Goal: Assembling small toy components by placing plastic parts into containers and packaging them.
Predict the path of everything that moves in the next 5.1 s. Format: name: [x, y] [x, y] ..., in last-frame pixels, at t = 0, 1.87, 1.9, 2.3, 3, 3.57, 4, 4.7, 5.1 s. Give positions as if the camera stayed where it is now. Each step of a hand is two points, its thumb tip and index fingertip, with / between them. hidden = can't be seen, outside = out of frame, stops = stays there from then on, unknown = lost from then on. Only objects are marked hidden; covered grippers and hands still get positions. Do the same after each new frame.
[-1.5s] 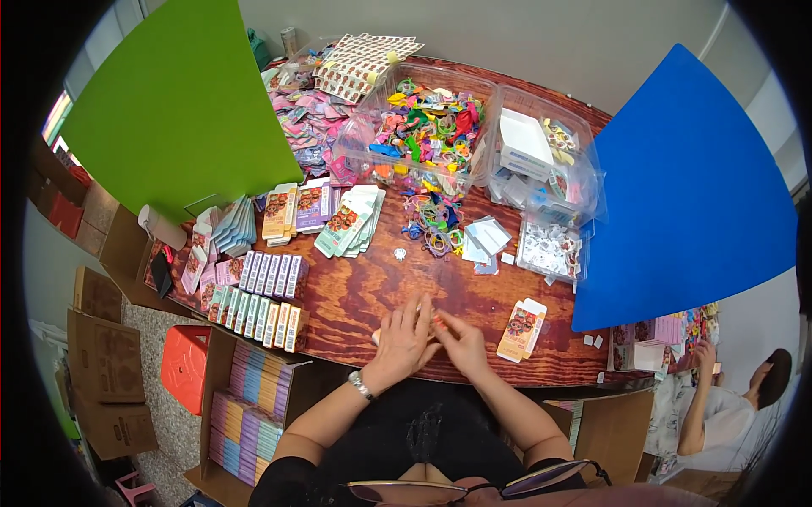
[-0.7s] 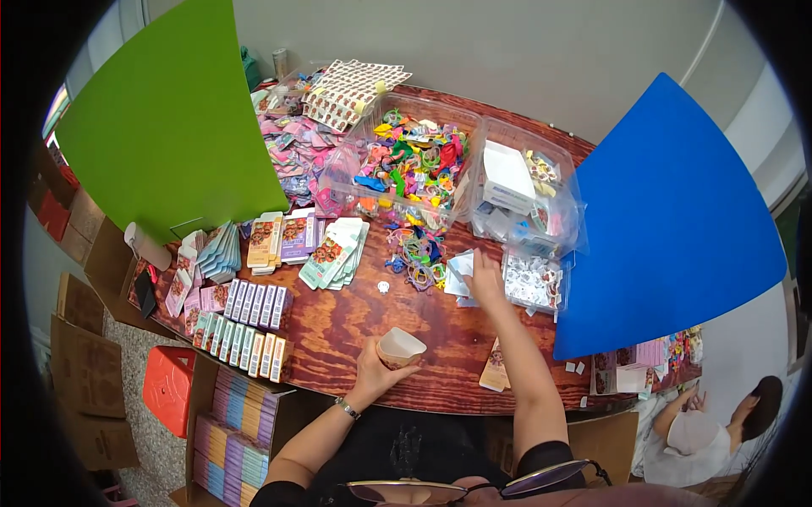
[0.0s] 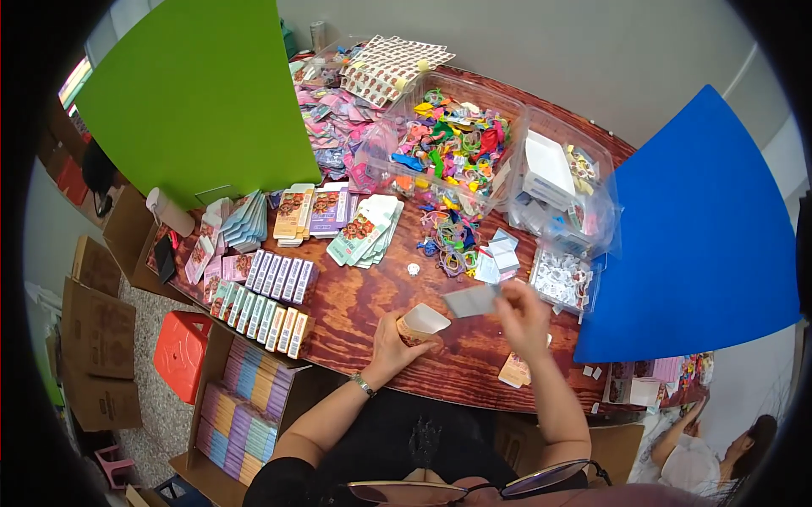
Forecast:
orange printed carton: [419, 326] [411, 334] [410, 334] [396, 349] [406, 339] [411, 330] [411, 329] [415, 335] [417, 334]
purple plastic ring toy: [428, 247] [428, 274] [423, 275] [411, 286] [414, 285] [413, 323] [415, 321] hidden hidden
left hand: [431, 345]/[405, 315] [421, 353]/[395, 323] [421, 353]/[395, 323] [409, 356]/[383, 328] [424, 359]/[393, 327] [429, 347]/[398, 323] [431, 345]/[405, 317] [428, 353]/[404, 325] [428, 352]/[405, 326]
right hand: [497, 297]/[500, 284] [429, 269]/[423, 263] [425, 269]/[422, 262] [412, 278]/[418, 265] [416, 282]/[424, 268] [421, 321]/[421, 310] [420, 324]/[419, 307] [580, 270]/[580, 266] [569, 283]/[568, 271]

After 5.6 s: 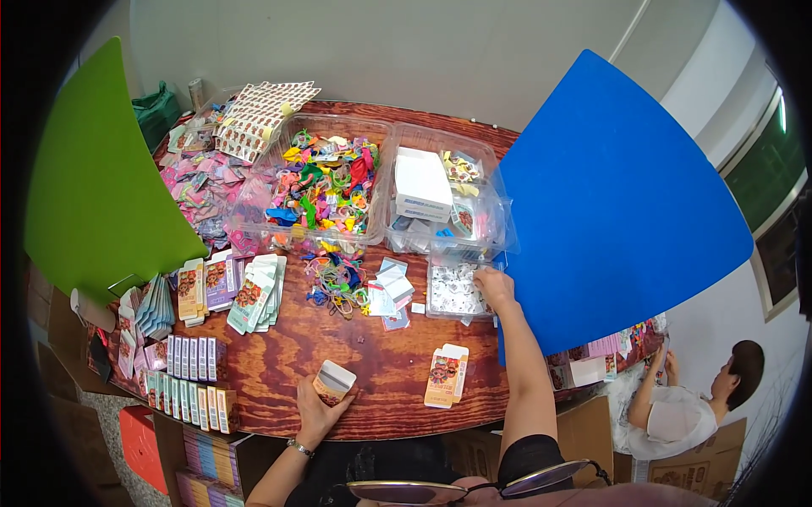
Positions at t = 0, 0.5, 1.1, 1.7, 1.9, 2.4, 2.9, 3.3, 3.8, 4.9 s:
left hand: [351, 398]/[320, 379] [351, 397]/[319, 379] [357, 393]/[326, 371] [355, 383]/[324, 358] [350, 381]/[304, 353] [342, 391]/[316, 360] [333, 400]/[324, 382] [335, 401]/[334, 389] stops
right hand: [476, 282]/[474, 279] [448, 290]/[456, 285] [459, 290]/[462, 287] [347, 377]/[337, 366] [351, 379]/[346, 365] [356, 383]/[348, 371] [359, 392]/[349, 383] [360, 393]/[351, 384] [360, 388]/[352, 381] [360, 402]/[343, 393]

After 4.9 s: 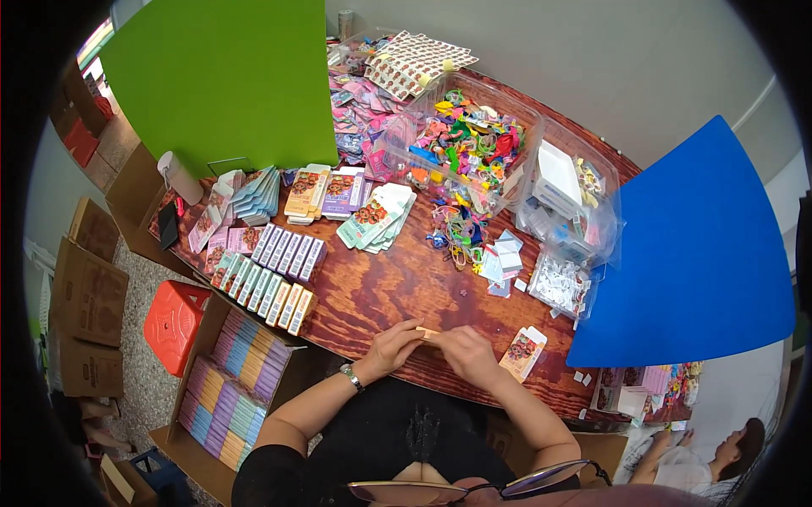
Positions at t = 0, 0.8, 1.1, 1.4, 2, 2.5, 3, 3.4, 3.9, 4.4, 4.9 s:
orange printed carton: [428, 335] [329, 309] [297, 300] [307, 295] [307, 326] stops
orange printed carton: [520, 354] [520, 354] [512, 354] [518, 355] [474, 335] [444, 317] [437, 317] [442, 321] [440, 325] [436, 324] [426, 330]
left hand: [419, 341]/[422, 329] [365, 328]/[362, 321] [310, 314]/[313, 302] [322, 315]/[320, 302] [458, 363]/[451, 313] [443, 336]/[426, 300] [432, 334]/[424, 305] [435, 341]/[429, 312] stops
right hand: [444, 349]/[435, 334] [462, 343]/[459, 325] [509, 349]/[523, 317] [512, 364]/[536, 333] [482, 336]/[491, 334] [440, 325]/[448, 318] [435, 337]/[438, 324] [456, 322]/[459, 311] [452, 314]/[443, 311] [446, 323]/[442, 311] [441, 335]/[430, 319]

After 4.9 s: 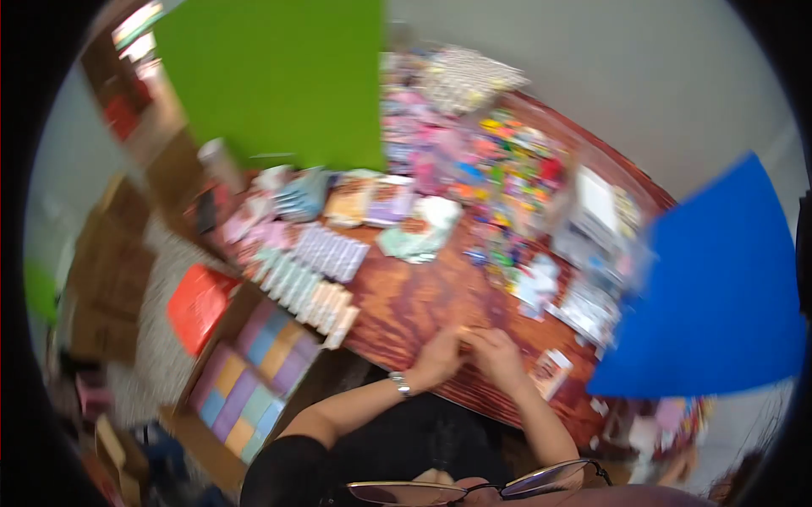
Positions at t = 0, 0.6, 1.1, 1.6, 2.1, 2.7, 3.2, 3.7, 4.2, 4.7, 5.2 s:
orange printed carton: [466, 343] [472, 383] [448, 388] [468, 392] [462, 376] [462, 377] [459, 342] [457, 339] [462, 329] [462, 338] [455, 332]
pale grey card packet: [537, 290] [537, 290] [537, 290] [537, 290] [537, 290] [537, 290] [537, 290] [541, 285] [534, 309] [481, 333] hidden
left hand: [475, 356]/[473, 329] [472, 367]/[486, 354] [457, 377]/[485, 379] [485, 376]/[493, 378] [465, 380]/[484, 365] [468, 367]/[484, 360] [476, 364]/[471, 315] [468, 363]/[455, 323] [470, 350]/[454, 313] [466, 351]/[453, 324] [460, 350]/[442, 322]
right hand: [478, 351]/[470, 334] [493, 356]/[487, 352] [474, 370]/[470, 362] [488, 373]/[482, 367] [490, 371]/[483, 357] [479, 374]/[477, 354] [476, 339]/[469, 330] [521, 300]/[533, 286] [549, 313]/[549, 305] [491, 337]/[489, 323] [504, 285]/[509, 278]

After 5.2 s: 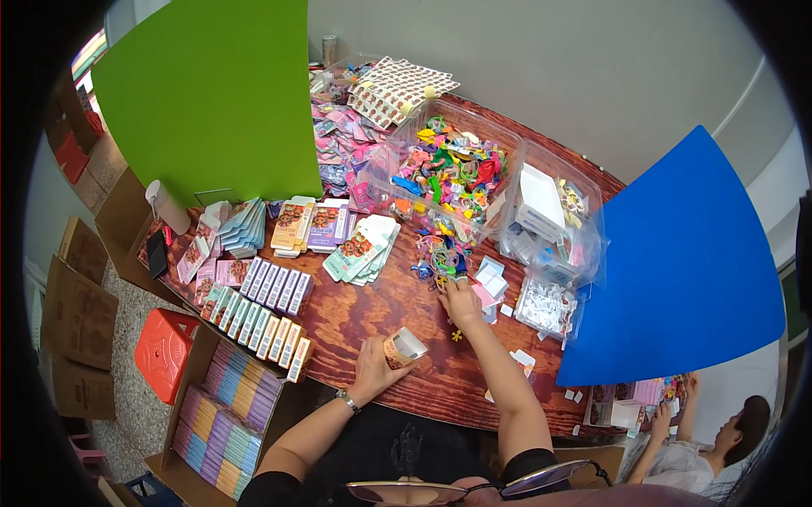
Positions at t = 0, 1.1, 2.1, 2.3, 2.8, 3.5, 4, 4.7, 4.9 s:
yellow plastic ring toy: [443, 284] [453, 331] [454, 311] [445, 319] [422, 326] [406, 344] stops
right hand: [444, 293]/[448, 286] [452, 336]/[461, 326] [450, 314]/[452, 311] [448, 319]/[453, 310] [417, 334]/[423, 322] [568, 298]/[569, 294] [561, 317]/[565, 310] [529, 309]/[534, 300] [527, 310]/[537, 298]

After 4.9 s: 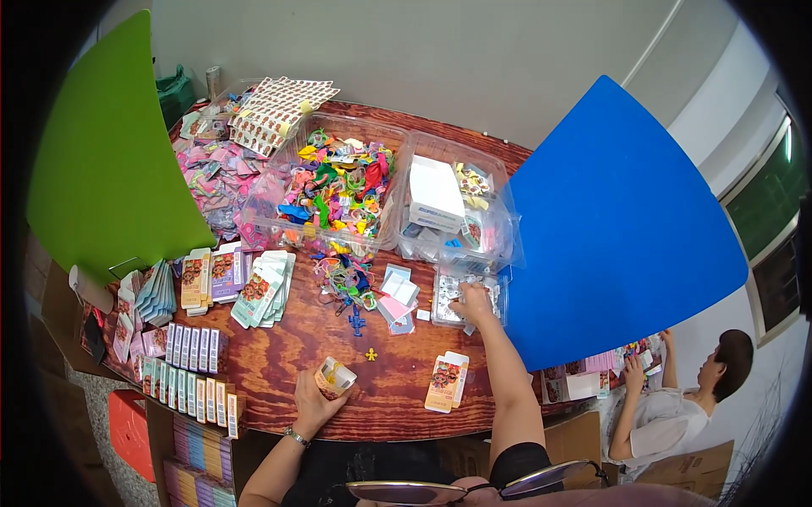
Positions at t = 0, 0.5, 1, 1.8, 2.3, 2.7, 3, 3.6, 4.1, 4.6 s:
orange printed carton: [334, 379] [335, 377] [340, 373] [347, 373] [339, 370] [343, 386] [347, 388] [348, 388] [344, 388] [341, 389]
left hand: [348, 392]/[320, 368] [349, 391]/[321, 369] [356, 388]/[326, 364] [366, 385]/[334, 364] [355, 384]/[313, 352] [336, 395]/[333, 382] [341, 399]/[337, 388] [340, 398]/[336, 387] [341, 397]/[336, 385] [340, 397]/[331, 382]
right hand: [452, 306]/[459, 290] [464, 289]/[467, 289] [429, 302]/[430, 304] [367, 370]/[347, 359] [349, 385]/[344, 368] [357, 394]/[348, 381] [361, 391]/[349, 372] [359, 385]/[350, 375] [350, 391]/[346, 382] [354, 399]/[345, 392]

